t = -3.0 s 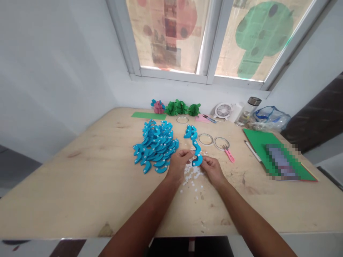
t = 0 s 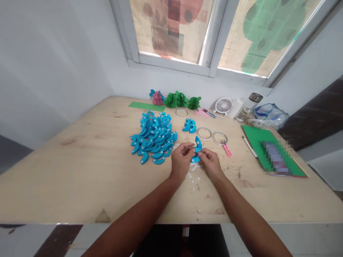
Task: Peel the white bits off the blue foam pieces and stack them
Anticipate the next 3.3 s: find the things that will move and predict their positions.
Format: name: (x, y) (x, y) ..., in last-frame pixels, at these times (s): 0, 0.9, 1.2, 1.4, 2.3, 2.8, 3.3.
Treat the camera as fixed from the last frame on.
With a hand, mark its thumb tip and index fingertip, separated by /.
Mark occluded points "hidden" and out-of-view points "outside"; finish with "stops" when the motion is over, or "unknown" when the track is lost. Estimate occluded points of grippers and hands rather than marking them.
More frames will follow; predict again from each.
curved blue foam pieces: (197, 151) (200, 151) (200, 152) (199, 152) (199, 158) (200, 160) (200, 162)
left hand: (196, 150)/(195, 146) (200, 155)/(201, 150) (199, 156)/(200, 148) (198, 152)/(197, 149) (199, 157)/(198, 153) (201, 160)/(200, 156) (200, 162)/(200, 160)

